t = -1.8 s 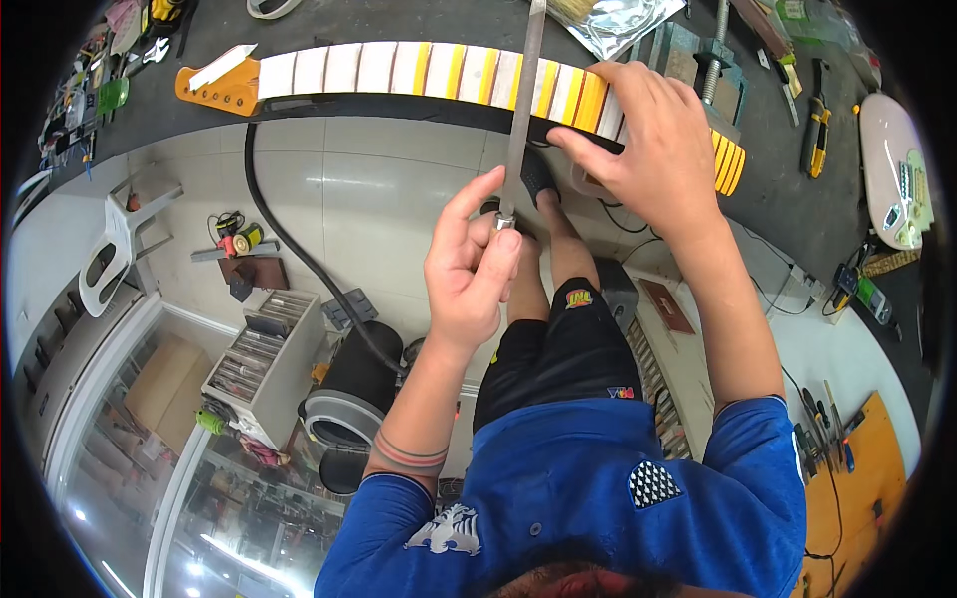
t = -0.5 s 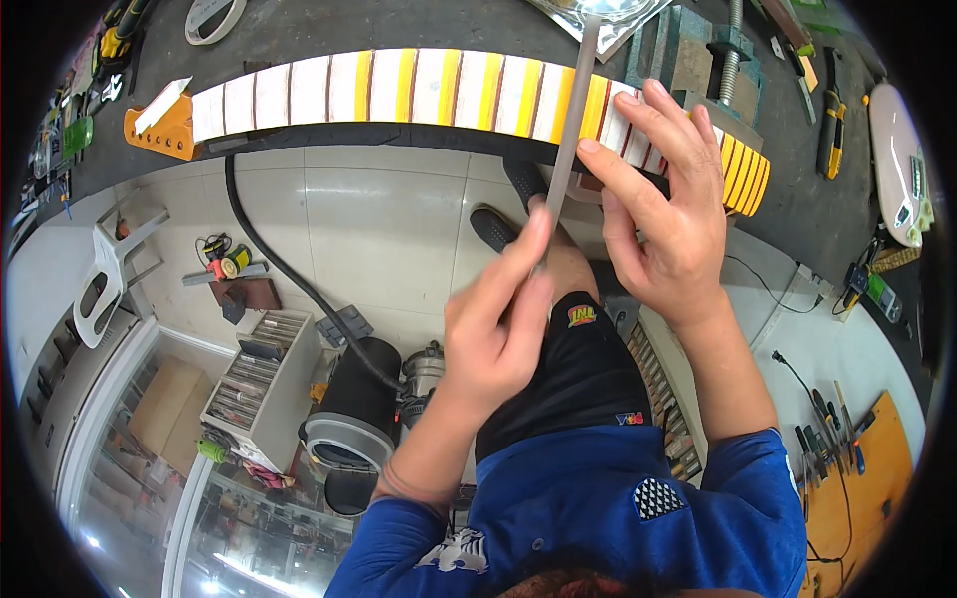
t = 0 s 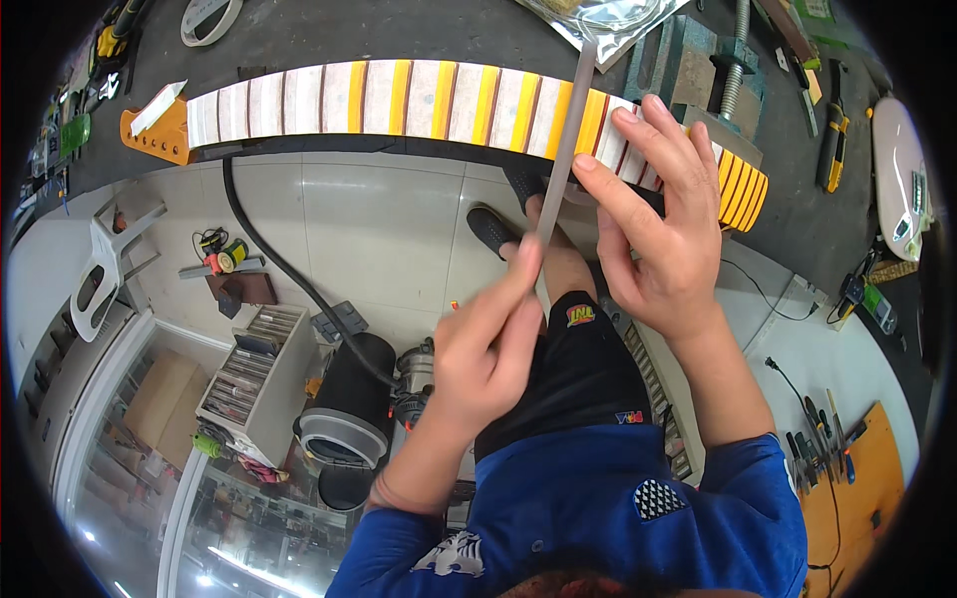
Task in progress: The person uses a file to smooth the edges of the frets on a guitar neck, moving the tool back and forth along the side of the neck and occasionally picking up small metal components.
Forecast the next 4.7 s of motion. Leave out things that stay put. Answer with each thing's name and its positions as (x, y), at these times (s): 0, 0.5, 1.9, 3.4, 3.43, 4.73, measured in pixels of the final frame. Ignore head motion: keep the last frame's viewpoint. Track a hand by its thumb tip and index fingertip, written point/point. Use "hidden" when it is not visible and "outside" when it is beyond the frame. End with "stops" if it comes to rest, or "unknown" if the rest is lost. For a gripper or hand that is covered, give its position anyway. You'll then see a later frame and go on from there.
metal file with wooden handle: (558, 185) (553, 190) (538, 264) (543, 221) (552, 184) (576, 132)
left hand: (526, 301)/(525, 241) (522, 304)/(525, 247) (511, 346)/(515, 300) (522, 319)/(522, 273) (532, 295)/(533, 242) (541, 269)/(542, 211)

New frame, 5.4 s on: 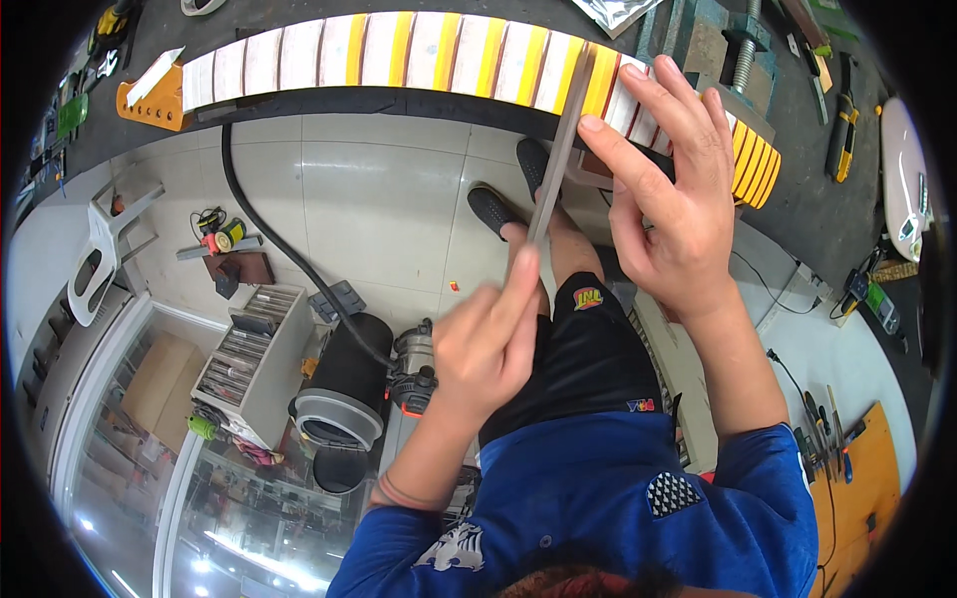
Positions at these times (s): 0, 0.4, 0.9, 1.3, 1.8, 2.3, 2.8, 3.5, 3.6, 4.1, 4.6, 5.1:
metal file with wooden handle: (552, 185) (530, 251) (542, 231) (561, 183) (586, 35) (558, 176) (556, 163) (570, 112) (541, 219) (544, 222) (545, 214) (550, 188)
left hand: (519, 284)/(528, 229) (499, 329)/(503, 290) (513, 314)/(511, 268) (530, 276)/(532, 222) (575, 166)/(580, 81) (530, 292)/(545, 238) (522, 283)/(538, 227) (541, 244)/(555, 179) (519, 306)/(531, 261) (520, 310)/(533, 263) (514, 306)/(528, 253) (523, 284)/(539, 230)

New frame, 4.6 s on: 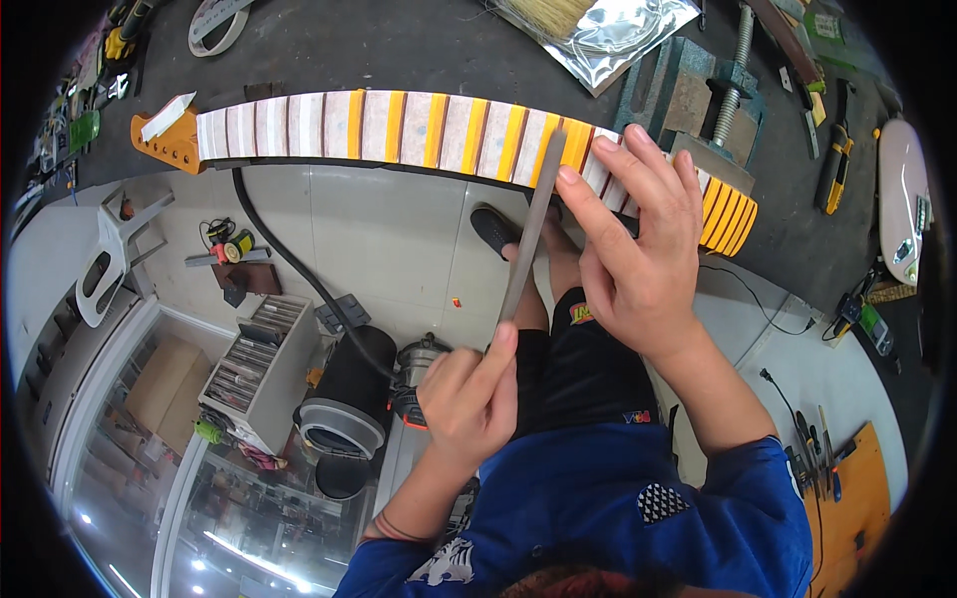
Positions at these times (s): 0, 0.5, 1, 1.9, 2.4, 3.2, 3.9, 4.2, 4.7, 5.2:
metal file with wooden handle: (526, 262) (531, 239) (536, 211) (526, 265) (531, 247) (530, 236) (551, 151) (521, 269) (509, 290) (517, 277)
left hand: (498, 343)/(508, 300) (506, 324)/(517, 281) (513, 314)/(520, 266) (498, 348)/(508, 309) (508, 345)/(514, 303) (507, 333)/(512, 299) (527, 271)/(534, 222) (491, 351)/(500, 321) (495, 362)/(499, 337) (500, 347)/(505, 324)
right hand: (602, 236)/(559, 178) (611, 235)/(560, 177) (611, 232)/(558, 177) (618, 231)/(563, 175) (597, 233)/(563, 174) (600, 228)/(557, 187) (604, 228)/(552, 185) (615, 228)/(559, 184) (622, 226)/(558, 184) (604, 228)/(559, 191)

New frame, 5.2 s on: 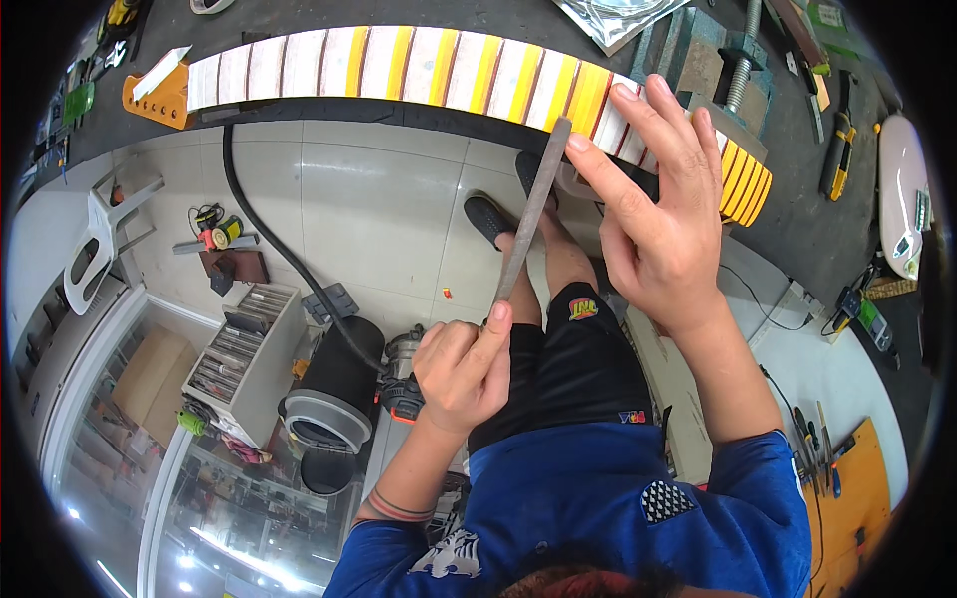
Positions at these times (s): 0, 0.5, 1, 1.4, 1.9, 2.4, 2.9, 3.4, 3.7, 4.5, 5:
metal file with wooden handle: (520, 248) (521, 243) (530, 225) (527, 244) (512, 273) (521, 217) (583, 91) (577, 112) (550, 161) (518, 253) (574, 169)
left hand: (500, 326)/(508, 296) (492, 318)/(504, 279) (494, 317)/(509, 274) (495, 321)/(507, 280) (490, 343)/(495, 313) (496, 312)/(481, 252) (554, 225)/(555, 139) (545, 239)/(551, 168) (527, 276)/(532, 213) (497, 338)/(493, 292) (531, 290)/(533, 220)
right hand: (616, 194)/(573, 147) (635, 198)/(571, 144) (636, 194)/(570, 141) (636, 190)/(574, 140) (639, 193)/(573, 138) stops

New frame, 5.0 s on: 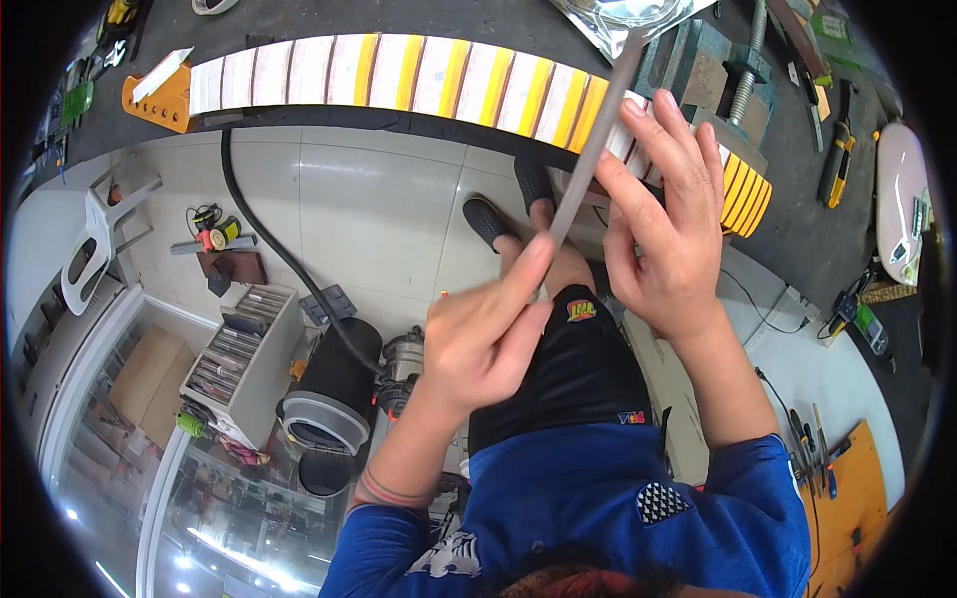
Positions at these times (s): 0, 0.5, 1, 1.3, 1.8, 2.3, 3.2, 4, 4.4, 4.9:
metal file with wooden handle: (580, 179) (530, 237) (504, 236) (535, 254) (543, 239) (535, 255) (527, 275) (577, 94) (576, 115) (572, 113)
left hand: (535, 298)/(539, 231) (502, 337)/(494, 281) (493, 342)/(480, 291) (509, 350)/(506, 299) (517, 332)/(519, 280) (517, 338)/(519, 290) (506, 353)/(516, 320) (544, 239)/(559, 169) (542, 257)/(557, 197) (541, 251)/(551, 188)
right hand: (626, 202)/(587, 151) (640, 201)/(583, 153) (610, 211)/(584, 157) (608, 209)/(583, 156) (629, 203)/(587, 152) (619, 204)/(585, 153) (604, 211)/(583, 161) (608, 205)/(572, 152) (608, 204)/(577, 149) (619, 204)/(581, 146)

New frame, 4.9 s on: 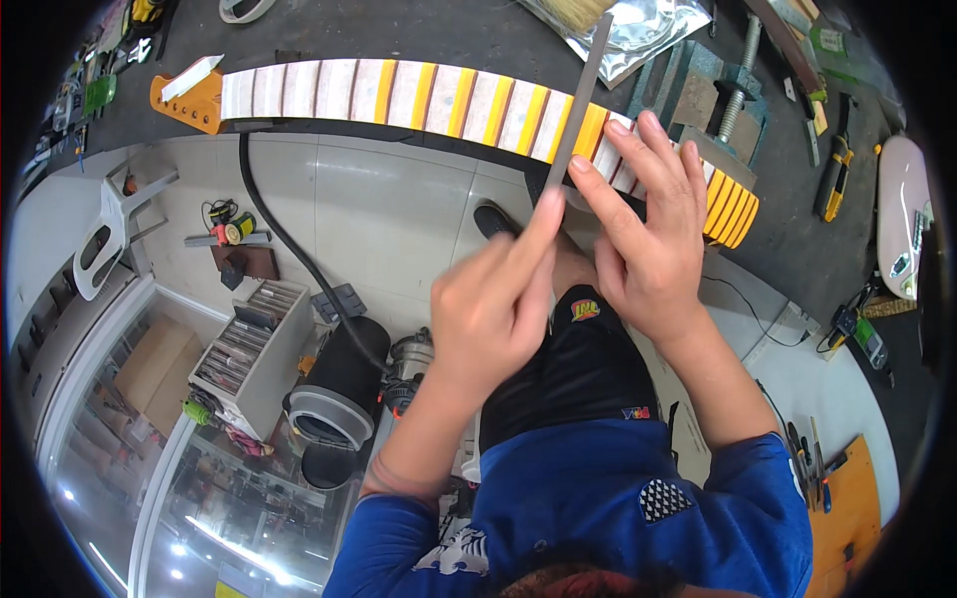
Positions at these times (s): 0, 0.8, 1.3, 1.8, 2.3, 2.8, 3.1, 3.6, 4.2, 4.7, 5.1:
metal file with wooden handle: (571, 135) (396, 465) (403, 438) (396, 446) (303, 475) (320, 468) (343, 445) (375, 460) (440, 224) (566, 201) (557, 223)
yellow-handled paintbrush: (574, 10) (574, 10) (574, 10) (574, 10) outside (587, 81) (523, 465) outside outside hidden hidden
left hand: (540, 258)/(550, 202) (387, 484)/(397, 468) (398, 464)/(395, 455) (390, 473)/(388, 464) (312, 517)/(316, 500) (317, 496)/(331, 483) (341, 480)/(345, 432) (377, 499)/(378, 448) (446, 334)/(416, 255) (535, 283)/(534, 225) (519, 303)/(517, 249)
right hand: (612, 217)/(577, 165) (426, 460)/(427, 434) (434, 438)/(417, 408) (438, 443)/(430, 403) outside (560, 81)/(564, 18) (506, 434)/(477, 359) outside (631, 52)/(599, 9) (635, 209)/(609, 168) (636, 208)/(603, 167)

